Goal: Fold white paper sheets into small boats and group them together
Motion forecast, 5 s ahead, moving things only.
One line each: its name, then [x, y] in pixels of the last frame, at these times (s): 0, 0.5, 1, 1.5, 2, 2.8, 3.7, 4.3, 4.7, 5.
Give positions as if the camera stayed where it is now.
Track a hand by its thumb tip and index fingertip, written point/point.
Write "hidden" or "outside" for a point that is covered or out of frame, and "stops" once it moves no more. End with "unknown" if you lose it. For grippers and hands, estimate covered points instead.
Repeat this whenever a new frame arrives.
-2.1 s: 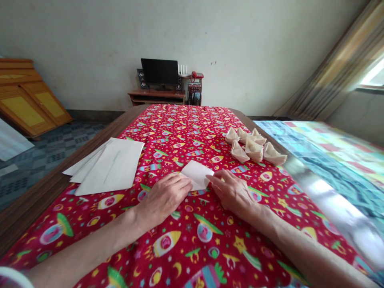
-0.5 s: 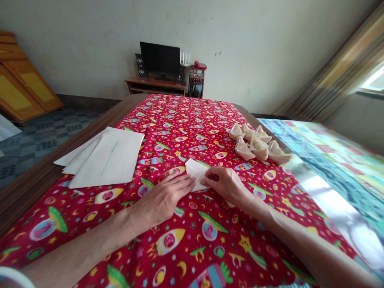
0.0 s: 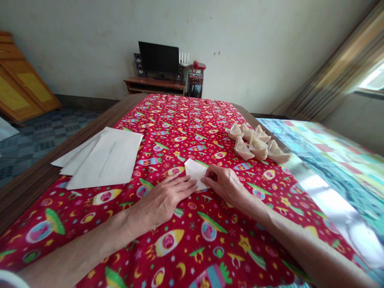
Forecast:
folded white paper: [197, 174] [197, 174] [200, 174] [202, 175] [205, 176] [204, 179] [200, 177] [201, 177] [200, 177] [200, 174]
left hand: [180, 196]/[199, 188] [180, 198]/[200, 190] [177, 197]/[200, 191] [179, 197]/[202, 190] [201, 186]/[204, 183] [201, 184]/[206, 164] [198, 180]/[195, 168] [191, 173]/[193, 176] [181, 182]/[194, 178] [204, 200]/[208, 178]
right hand: [204, 179]/[208, 181] [204, 179]/[207, 179] [209, 204]/[200, 193] [222, 202]/[211, 194] [218, 181]/[221, 182] [218, 181]/[220, 180] [215, 174]/[215, 177] [213, 175]/[211, 178] [214, 185]/[211, 182] [210, 193]/[202, 180]

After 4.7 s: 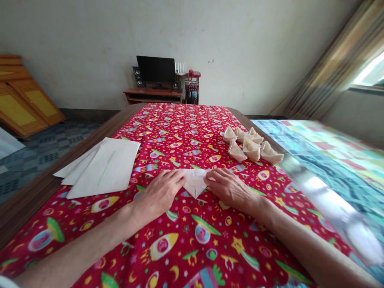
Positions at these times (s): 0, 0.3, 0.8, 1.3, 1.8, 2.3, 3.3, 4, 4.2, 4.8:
folded white paper: [195, 181] [194, 177] [195, 180] [196, 181] [195, 181] [196, 166] [192, 175] stops
left hand: [176, 187]/[189, 182] [198, 203]/[202, 182] [182, 201]/[191, 184] [185, 177]/[188, 168] [189, 182]/[189, 170] [187, 166]/[188, 168] [179, 176]/[174, 183] [178, 175]/[175, 174] [183, 178]/[190, 175] [195, 196]/[203, 183]
right hand: [208, 188]/[205, 186] [204, 196]/[197, 184] [217, 195]/[207, 183] [213, 187]/[209, 187] [207, 176]/[207, 161] [206, 168]/[206, 170] [208, 176]/[212, 182] [207, 174]/[213, 180] [207, 174]/[214, 180] [210, 175]/[210, 167]

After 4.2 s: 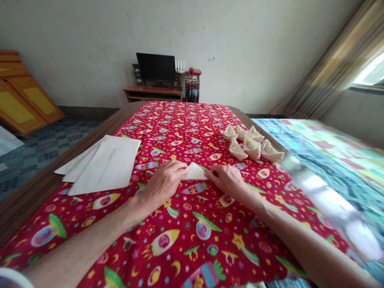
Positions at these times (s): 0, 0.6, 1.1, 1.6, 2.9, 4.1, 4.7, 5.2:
folded white paper: [194, 172] [194, 172] [194, 172] [192, 173] [189, 162] [190, 175] [190, 181] [191, 182]
left hand: [184, 176]/[191, 173] [195, 193]/[204, 181] [190, 194]/[197, 179] [172, 188]/[179, 176] [187, 167]/[181, 146] [186, 167]/[190, 166] [182, 180]/[190, 174] [182, 186]/[189, 186]
right hand: [207, 172]/[214, 178] [210, 173]/[210, 165] [207, 193]/[201, 180] [210, 187]/[204, 184] [201, 168]/[201, 171] [200, 169]/[190, 163] [200, 181]/[197, 180] [201, 182]/[197, 181]

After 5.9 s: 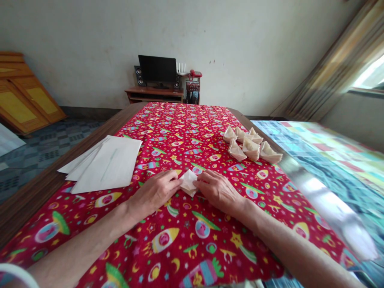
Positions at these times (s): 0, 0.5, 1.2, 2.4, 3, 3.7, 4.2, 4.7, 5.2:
left hand: [180, 186]/[183, 185] [177, 191]/[180, 187] [180, 188]/[183, 188] [183, 178]/[176, 182] [178, 190]/[196, 180] [185, 197]/[195, 183] [176, 194]/[186, 183] [176, 181]/[181, 177] [186, 175]/[180, 183]
right hand: [197, 188]/[198, 189] [200, 187]/[200, 186] [197, 188]/[196, 188] [199, 180]/[203, 182] [199, 180]/[203, 182] [198, 185]/[196, 184] [202, 191]/[197, 188] [202, 190]/[200, 191] [189, 190]/[192, 184]

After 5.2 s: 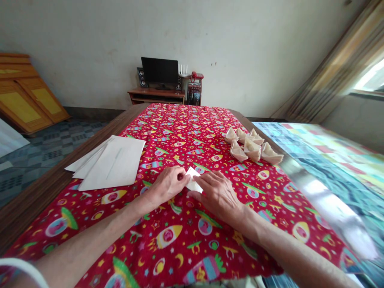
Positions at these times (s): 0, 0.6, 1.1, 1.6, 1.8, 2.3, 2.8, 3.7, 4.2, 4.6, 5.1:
left hand: [189, 175]/[183, 182] [194, 174]/[193, 161] [184, 181]/[194, 172] [188, 180]/[190, 182] [187, 181]/[190, 182] [188, 183]/[190, 183] [187, 195]/[191, 187] [183, 182]/[182, 185] [181, 181]/[178, 186] [184, 181]/[189, 175] [176, 190]/[194, 180]
right hand: [192, 189]/[195, 183] [202, 170]/[204, 177] [203, 180]/[206, 184] [200, 186]/[195, 188] [202, 191]/[192, 191] [211, 192]/[194, 195] [200, 193]/[194, 187] [196, 181]/[197, 184] [195, 178]/[201, 181] [194, 178]/[201, 180] [198, 179]/[202, 181]

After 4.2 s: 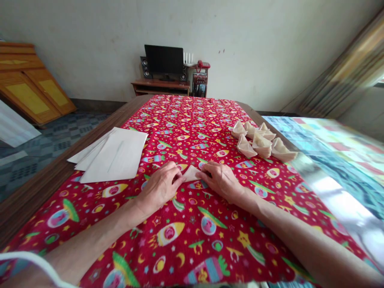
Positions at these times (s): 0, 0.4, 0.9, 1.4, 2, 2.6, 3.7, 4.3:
left hand: [184, 177]/[180, 181] [186, 177]/[192, 170] [178, 186]/[197, 176] [178, 186]/[199, 178] [168, 186]/[190, 180] [175, 174]/[187, 165] [184, 173]/[194, 157] [186, 177]/[199, 170]
right hand: [198, 173]/[205, 177] [198, 174]/[204, 176] [202, 174]/[205, 176] [205, 173]/[209, 175] [202, 182]/[199, 185] [196, 177]/[195, 178] [202, 174]/[200, 173] [201, 174]/[201, 176]

